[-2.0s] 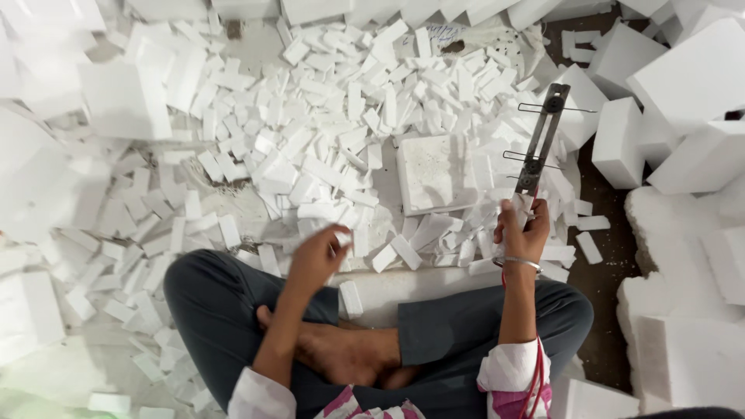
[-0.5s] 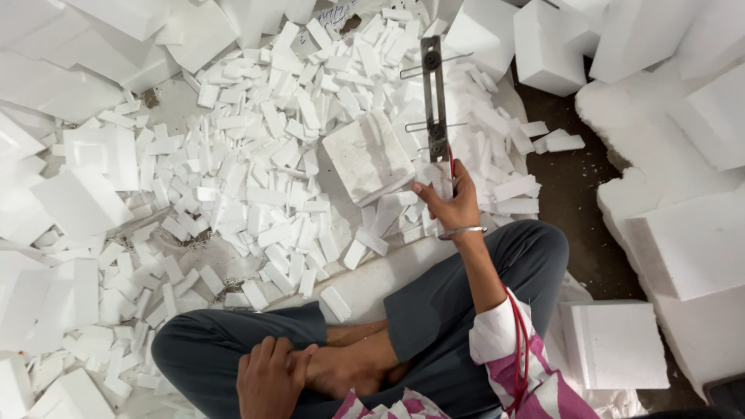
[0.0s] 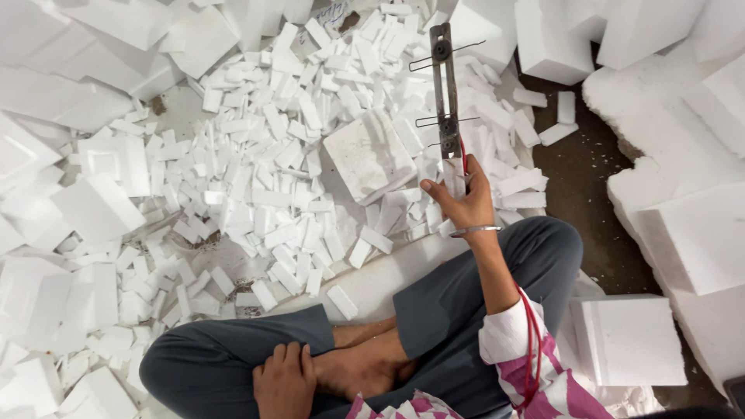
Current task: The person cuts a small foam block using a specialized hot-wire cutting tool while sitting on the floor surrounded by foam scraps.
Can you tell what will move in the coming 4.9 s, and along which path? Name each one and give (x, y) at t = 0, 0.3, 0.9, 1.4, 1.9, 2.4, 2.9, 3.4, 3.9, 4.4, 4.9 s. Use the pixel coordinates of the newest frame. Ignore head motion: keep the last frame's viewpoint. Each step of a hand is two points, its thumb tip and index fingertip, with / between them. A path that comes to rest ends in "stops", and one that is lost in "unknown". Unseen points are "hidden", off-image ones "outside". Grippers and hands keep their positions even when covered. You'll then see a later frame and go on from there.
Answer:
hot-wire cutter with red cable: (448, 107) (456, 106) (437, 108) (438, 115) (432, 111) (468, 85) (516, 37) (541, 26) (536, 18) (478, 100) outside
left hand: (307, 346)/(295, 352) (298, 331)/(299, 316) (298, 284)/(300, 285) (320, 344)/(309, 346) (425, 266)/(419, 249) (429, 255)/(428, 240) (399, 178)/(397, 154) (411, 111)/(426, 83) (318, 162)/(297, 128) (256, 242)/(250, 231) (252, 232)/(247, 216)
right hand: (423, 181)/(446, 172) (427, 178)/(449, 171) (415, 186)/(439, 176) (417, 188)/(440, 179) (425, 179)/(432, 168) (425, 145)/(445, 136) (485, 87)/(496, 91) (505, 69)/(511, 74) (498, 74)/(505, 73) (457, 133)/(460, 136) (434, 66)/(445, 69)

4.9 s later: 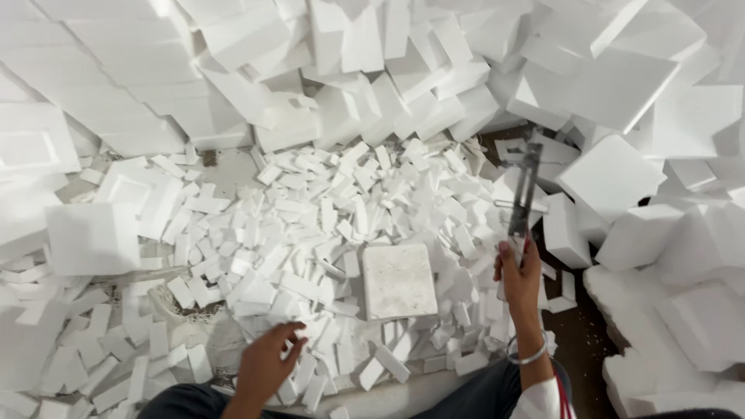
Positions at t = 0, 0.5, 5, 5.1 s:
hot-wire cutter with red cable: (523, 204) (562, 206) (567, 204) (557, 201)
left hand: (306, 341)/(305, 324) (354, 129)/(346, 75) unknown
right hand: (504, 243)/(508, 246) (528, 234)/(531, 243) (528, 244)/(546, 242) (522, 244)/(546, 240)

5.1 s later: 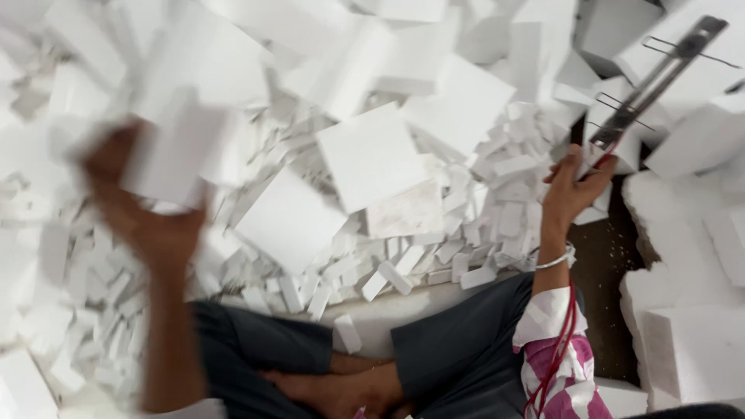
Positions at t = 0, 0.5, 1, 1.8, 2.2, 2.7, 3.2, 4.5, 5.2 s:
hot-wire cutter with red cable: (643, 95) (592, 129) (585, 128) (588, 129) (578, 126) (553, 125) (516, 130) (500, 152) (446, 199)
square white foam block: (177, 149) (333, 231) (317, 252) (353, 237) (396, 199) (402, 195) (406, 188) (407, 193) (402, 196)
left hand: (192, 183)/(125, 138) (298, 252)/(289, 222) (281, 274)/(265, 251) (310, 252)/(279, 215) (366, 228)/(327, 188) (399, 249)/(369, 194) (404, 238)/(373, 198) stops
right hand: (574, 150)/(605, 147) (543, 163)/(578, 152) (546, 149)/(567, 146) (547, 155)/(560, 150) (540, 154)/(547, 154) (521, 153)/(528, 151) (488, 170)/(493, 168) (481, 212)/(488, 213) (442, 259)/(452, 258)

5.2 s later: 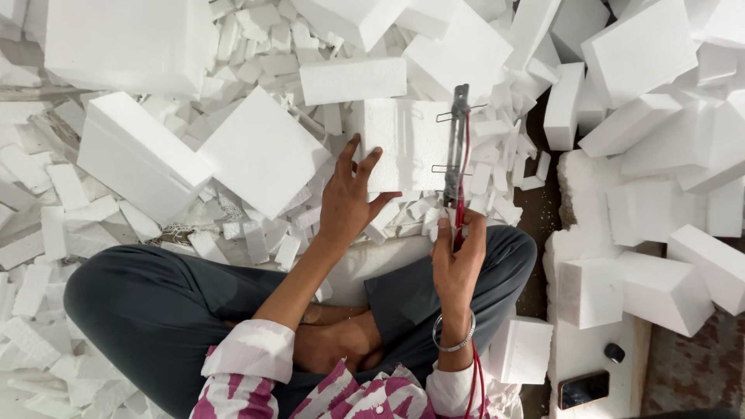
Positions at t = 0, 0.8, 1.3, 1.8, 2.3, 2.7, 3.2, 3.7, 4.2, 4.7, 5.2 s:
hot-wire cutter with red cable: (456, 157) (428, 162) (409, 159) (406, 160) (577, 127) (568, 127) (573, 127) (568, 123) (570, 125) (566, 123) (536, 127)
square white foam block: (405, 145) (403, 143) (407, 143) (411, 143) (417, 152) (410, 176) (416, 164) (415, 162) (414, 160) stops
left hand: (400, 194)/(376, 147) (401, 196)/(375, 142) (402, 195)/(367, 136) (398, 194)/(370, 134) (383, 182)/(387, 147) (373, 181)/(352, 148) (405, 215)/(396, 168) (405, 214)/(393, 167) (403, 214)/(393, 166) (404, 214)/(393, 166) (405, 192)/(398, 164)
right hand: (443, 218)/(450, 217) (416, 218)/(428, 218) (399, 219)/(411, 217) (395, 218)/(404, 219) (530, 175)/(534, 179) (520, 168)/(528, 181) (528, 169)/(530, 180) (525, 169)/(526, 180) (529, 171)/(529, 182) (531, 169)/(527, 180) (526, 172)/(511, 177)

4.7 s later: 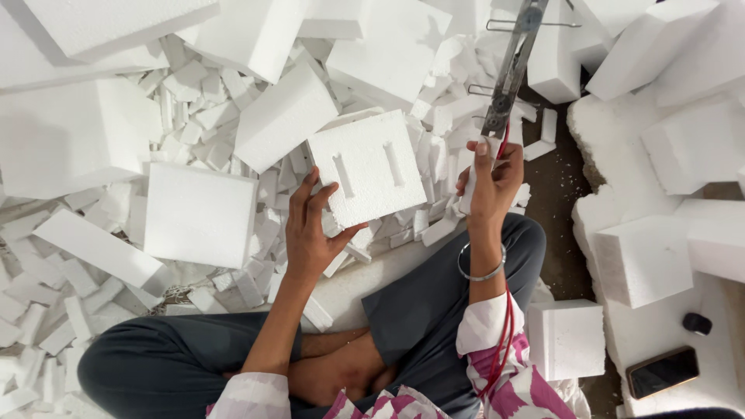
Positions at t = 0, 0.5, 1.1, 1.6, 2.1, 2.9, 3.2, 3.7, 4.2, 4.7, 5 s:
hot-wire cutter with red cable: (509, 81) (480, 95) (460, 95) (465, 94) (405, 161) (403, 170) (398, 170) (376, 176) (360, 180) (354, 178) (385, 162)
square white foam block: (368, 168) (363, 164) (363, 164) (363, 164) (364, 161) (365, 161) (365, 162) (368, 160) (374, 156) (375, 153) (367, 156)
left hand: (368, 225)/(333, 185) (351, 208)/(329, 184) (410, 80)/(400, 51) (354, 218)/(318, 187) (364, 215)/(334, 188) (366, 212)/(333, 185) stops
right hand: (484, 143)/(488, 155) (483, 147)/(473, 156) (478, 153)/(459, 158) (455, 161)/(462, 165) (416, 223)/(426, 216) (413, 221)/(425, 215) (406, 225)/(418, 217) (385, 233)/(395, 226) (372, 238)/(382, 230) (366, 236)/(378, 232) (393, 231)/(403, 224)

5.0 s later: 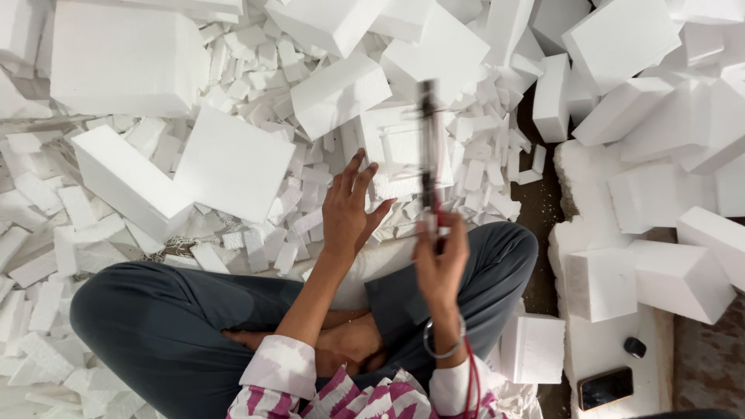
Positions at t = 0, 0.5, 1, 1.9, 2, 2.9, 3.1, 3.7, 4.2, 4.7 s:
hot-wire cutter with red cable: (428, 157) (519, 114) (541, 111) (552, 108) (548, 108) (507, 125) (469, 140) (436, 148) (430, 145) (423, 143)
square white foam block: (340, 95) (340, 95) (340, 95) (340, 95) (340, 95) (394, 133) stops
left hand: (392, 200)/(374, 166) (398, 205)/(376, 166) (395, 187)/(373, 164) (272, 173)/(237, 136) (322, 153)/(292, 92) (386, 187)/(382, 158) (387, 186)/(383, 158) (389, 187)/(384, 159) (390, 188)/(372, 156) (391, 187)/(374, 156)
right hand: (424, 223)/(433, 217) (463, 164)/(495, 163) (481, 157)/(497, 165) (513, 149)/(516, 160) (512, 149)/(515, 159) (485, 177)/(492, 184) (461, 202)/(468, 195) (435, 203)/(446, 197) (429, 200)/(443, 196) (423, 200)/(437, 197)

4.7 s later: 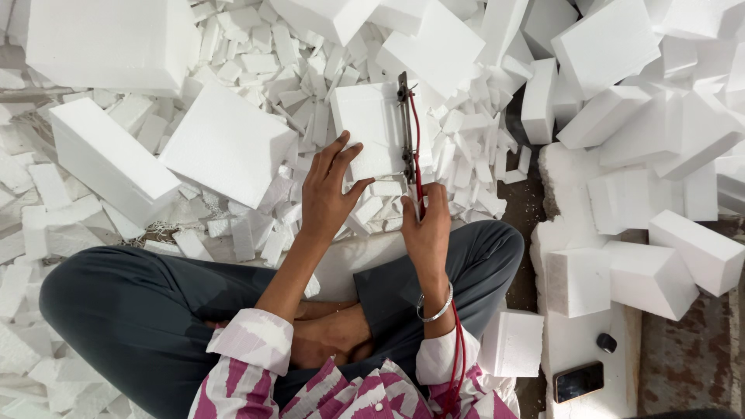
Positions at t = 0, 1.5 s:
hot-wire cutter with red cable: (409, 140) (426, 124)

